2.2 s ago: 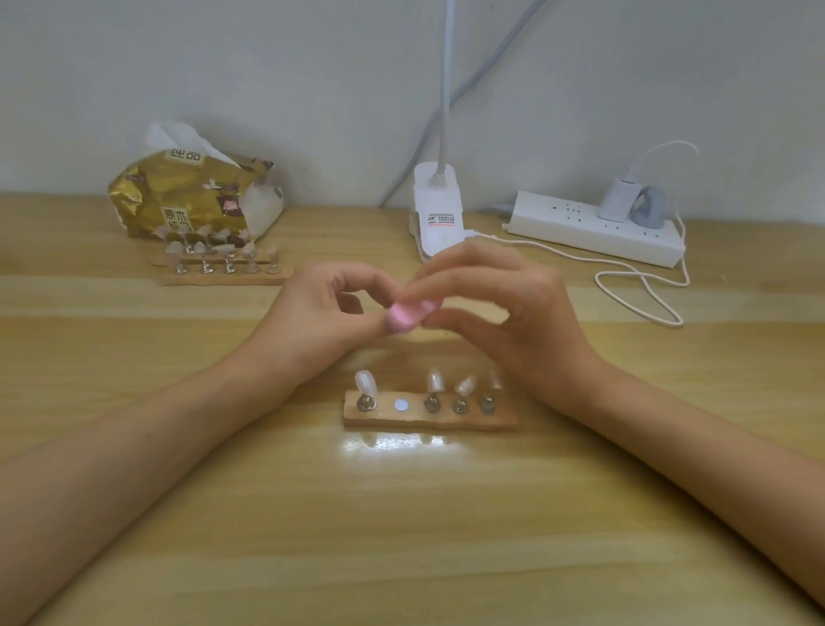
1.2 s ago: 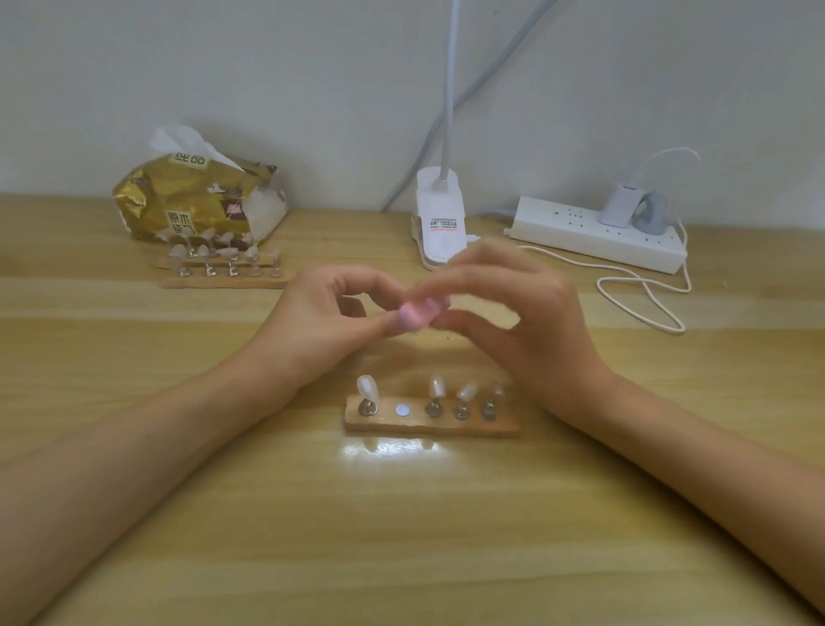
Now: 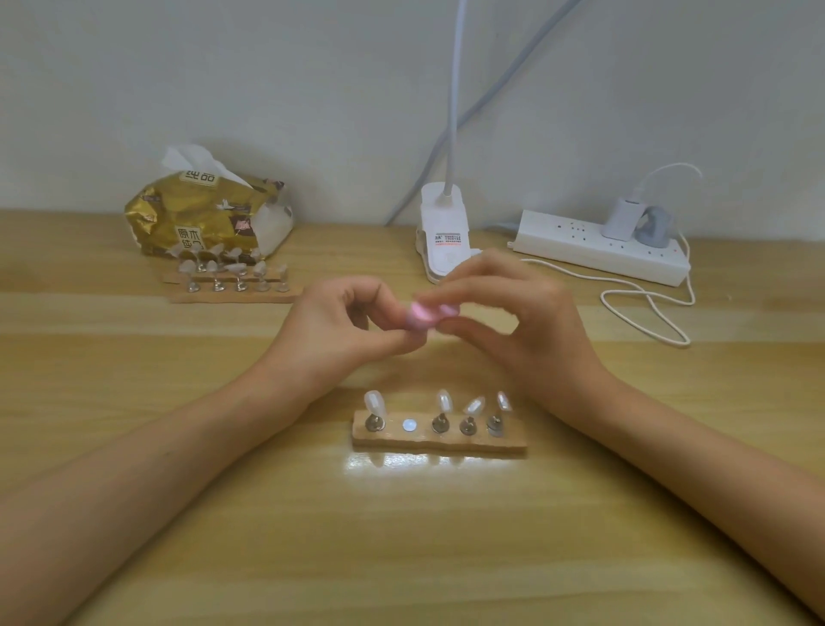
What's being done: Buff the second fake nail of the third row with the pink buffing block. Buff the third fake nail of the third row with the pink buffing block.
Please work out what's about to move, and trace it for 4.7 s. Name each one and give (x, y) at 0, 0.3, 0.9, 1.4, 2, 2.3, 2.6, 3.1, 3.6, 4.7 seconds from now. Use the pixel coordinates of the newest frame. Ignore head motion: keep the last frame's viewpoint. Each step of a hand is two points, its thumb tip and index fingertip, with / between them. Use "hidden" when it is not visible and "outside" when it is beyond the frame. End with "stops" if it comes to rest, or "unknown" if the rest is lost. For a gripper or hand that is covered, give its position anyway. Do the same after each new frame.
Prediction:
pink and purple buffing block: (428, 314) (459, 290) (425, 334) (467, 291) (447, 319) (446, 318) (446, 320) (458, 300) (444, 317) (437, 329)
fake nail on metal peg: hidden (422, 331) (415, 320) (408, 310) (409, 410) stops
fake nail on metal peg: (442, 409) (442, 409) (442, 409) (442, 409) (442, 409) (442, 409) (449, 422) (424, 299) hidden hidden
left hand: (433, 341)/(410, 335) (434, 342)/(414, 335) (444, 338)/(409, 336) (424, 326)/(419, 319) (424, 426)/(419, 419) (440, 428)/(440, 411) (439, 432)/(443, 430) (429, 317)/(428, 308) (432, 336)/(434, 330) (437, 336)/(431, 338)
right hand: (436, 321)/(425, 297) (457, 306)/(451, 286) (436, 330)/(425, 310) (467, 301)/(464, 289) (456, 331)/(446, 312) (455, 332)/(445, 313) (453, 333)/(443, 314) (457, 309)/(461, 299) (453, 322)/(445, 311) (451, 323)/(439, 307)

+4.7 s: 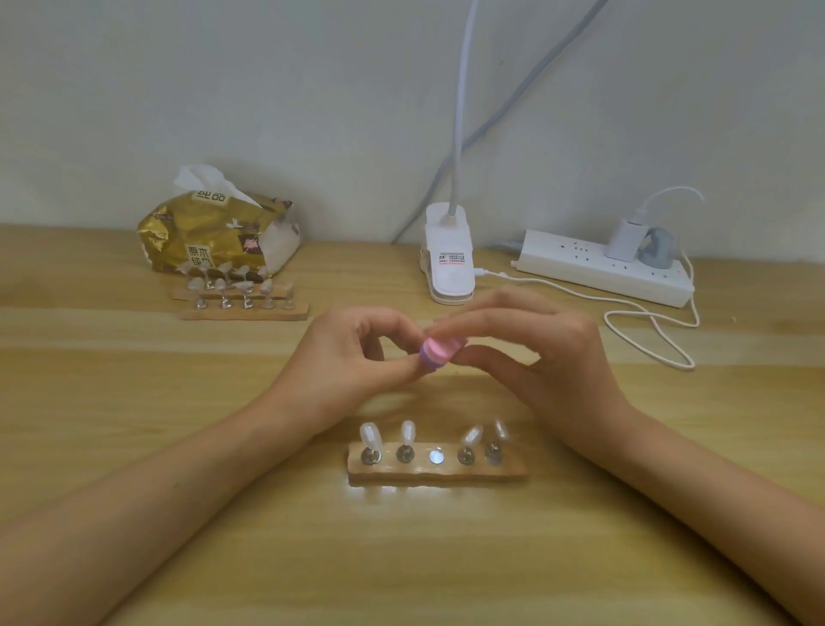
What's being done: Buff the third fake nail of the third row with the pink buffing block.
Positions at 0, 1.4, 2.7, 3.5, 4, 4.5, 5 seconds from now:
pink and purple buffing block: (440, 350) (446, 342) (441, 343) (448, 330) (444, 335) (436, 353) (433, 357)

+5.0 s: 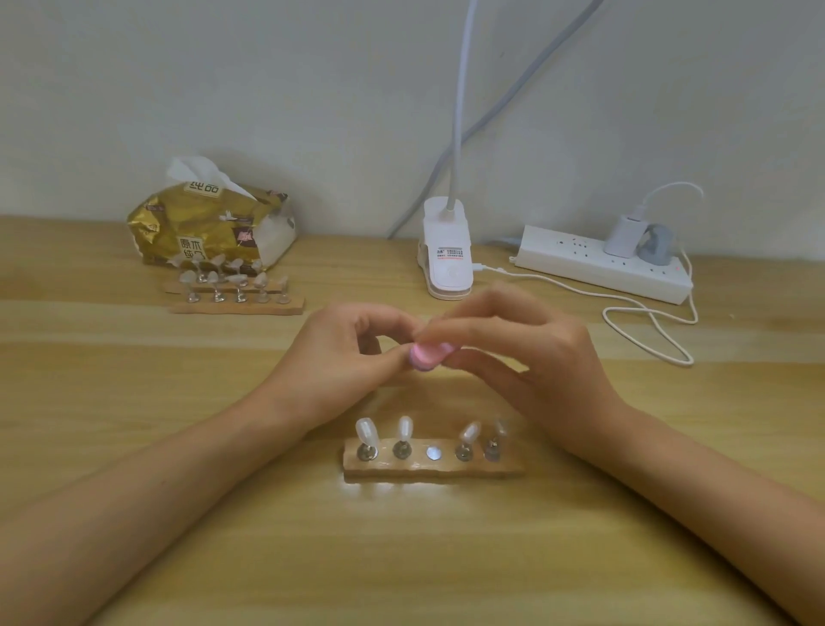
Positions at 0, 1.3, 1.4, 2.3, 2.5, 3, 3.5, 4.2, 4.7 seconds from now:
pink and purple buffing block: (431, 352) (464, 315) (441, 350) (470, 320) (460, 330) (458, 331) (455, 343) (468, 324) (449, 326)
fake nail on metal peg: hidden (440, 338) (439, 338) (435, 338) (432, 336) (431, 341) (427, 343) (424, 315) (434, 344)
left hand: (450, 346)/(438, 350) (432, 345)/(438, 347) (438, 344)/(438, 347) (428, 343)/(437, 343) (426, 342)/(435, 340) (426, 342)/(435, 346) (427, 340)/(435, 344) (427, 327)/(429, 323) (439, 350)/(428, 351)
right hand: (448, 339)/(433, 324) (468, 321)/(457, 303) (453, 341)/(442, 327) (467, 325)/(468, 317) (462, 336)/(459, 328) (462, 339)/(459, 329) (459, 344)/(454, 336) (468, 340)/(465, 323) (451, 335)/(441, 315)

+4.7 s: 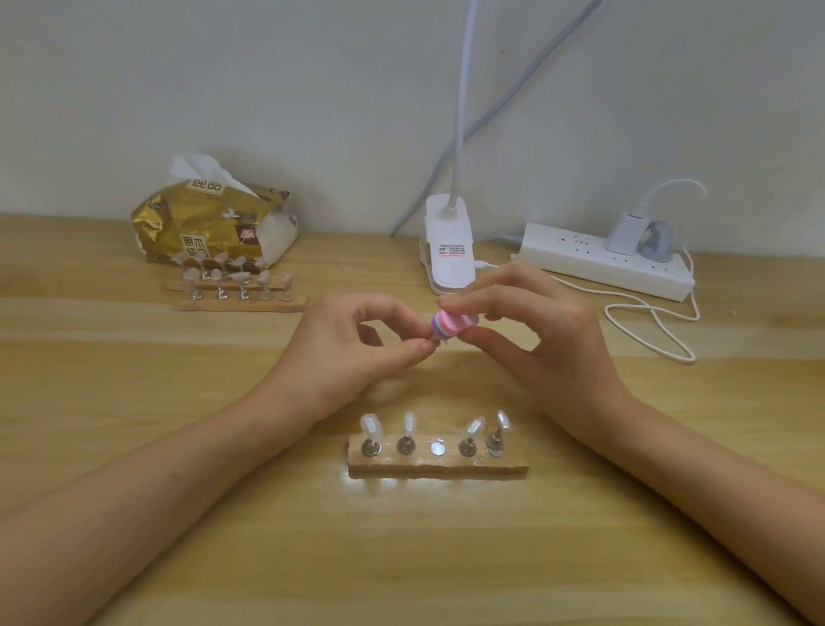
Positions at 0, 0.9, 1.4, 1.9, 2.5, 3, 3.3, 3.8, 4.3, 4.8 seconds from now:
pink and purple buffing block: (452, 323) (447, 331) (468, 306) (464, 315) (446, 339) (458, 324) (465, 316) (468, 321) (464, 327) (461, 328)
left hand: (442, 346)/(432, 347) (445, 353)/(426, 354) (437, 352)/(428, 351) (438, 360)/(431, 353) (441, 362)/(429, 361) (437, 364)/(431, 362) (442, 363)/(435, 359) (438, 362)/(427, 358) (442, 368)/(431, 365) (443, 373)/(430, 370)
right hand: (454, 332)/(444, 311) (454, 336)/(444, 318) (468, 321)/(462, 302) (464, 328)/(462, 313) (461, 336)/(446, 316) (463, 332)/(450, 309) (466, 327)/(458, 309) (468, 333)/(466, 322) (468, 337)/(459, 322) (463, 337)/(454, 321)

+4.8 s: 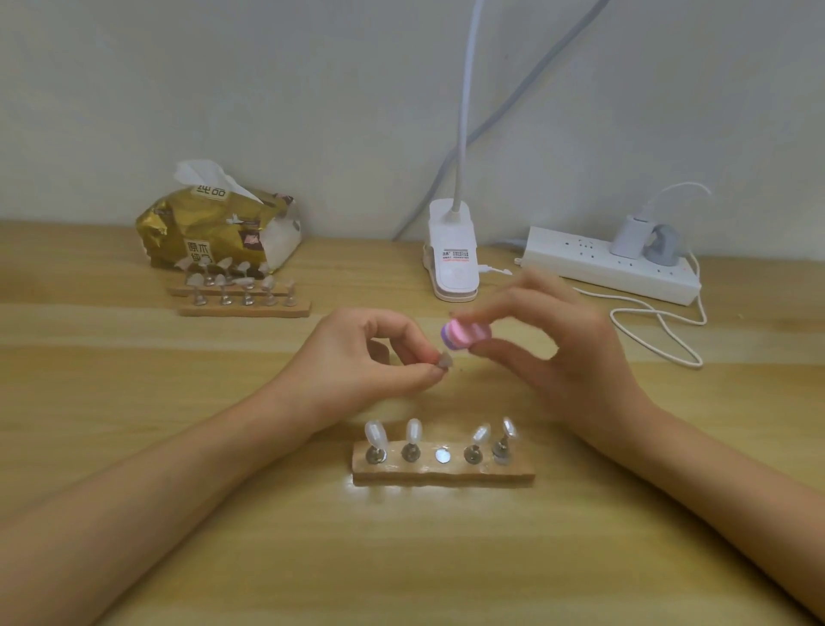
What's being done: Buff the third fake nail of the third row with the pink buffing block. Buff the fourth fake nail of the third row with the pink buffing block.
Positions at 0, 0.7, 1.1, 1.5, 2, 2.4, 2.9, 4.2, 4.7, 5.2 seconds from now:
pink and purple buffing block: (465, 333) (469, 323) (468, 336) (452, 350) (466, 343) (473, 335) (463, 357) (469, 337) (457, 336) (457, 351)
fake nail on metal peg: (443, 361) (444, 362) (444, 362) (442, 357) (440, 351) (454, 385) (432, 440) (426, 447) stops
fake nail on metal peg: (477, 443) (477, 443) (477, 443) (477, 443) (477, 443) (477, 443) (477, 443) (427, 343) (437, 360) (439, 370)
left hand: (447, 379)/(434, 376) (448, 375)/(442, 371) (447, 379)/(435, 372) (442, 369)/(425, 369) (447, 371)/(431, 368) (477, 400)/(477, 399) (447, 461)/(439, 453) (437, 359)/(429, 356) (431, 368)/(438, 365) (436, 376)/(436, 376)
right hand: (467, 343)/(458, 326) (468, 340)/(460, 325) (470, 347)/(460, 332) (461, 356)/(461, 346) (471, 354)/(463, 344) (478, 351)/(469, 335) (468, 367)/(458, 352) (472, 344)/(464, 330) (457, 348)/(454, 338) (458, 354)/(457, 346)

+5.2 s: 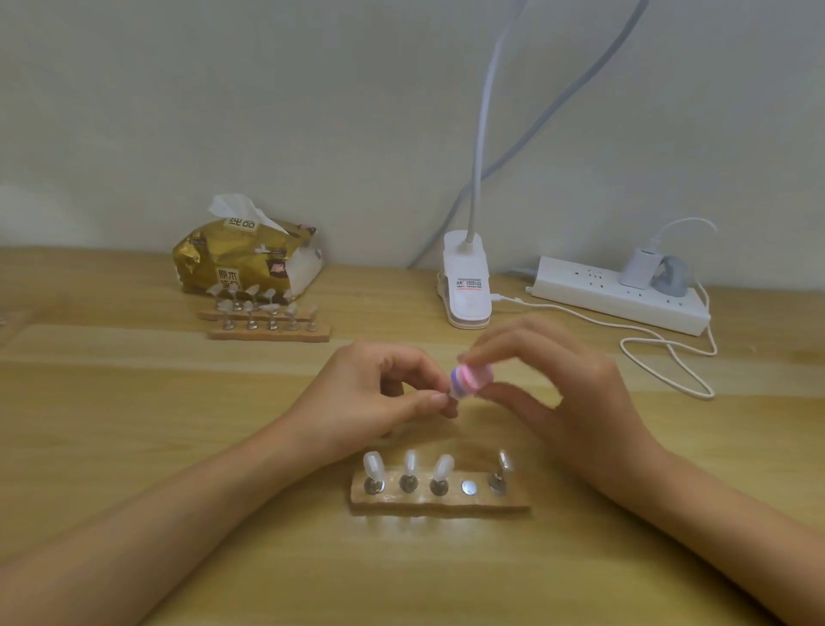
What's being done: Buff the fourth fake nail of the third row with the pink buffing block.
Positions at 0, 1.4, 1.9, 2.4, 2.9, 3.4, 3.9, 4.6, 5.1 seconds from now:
pink and purple buffing block: (470, 378) (479, 368) (477, 369) (474, 380) (463, 389) (455, 395) (458, 394) (466, 382) (470, 384)

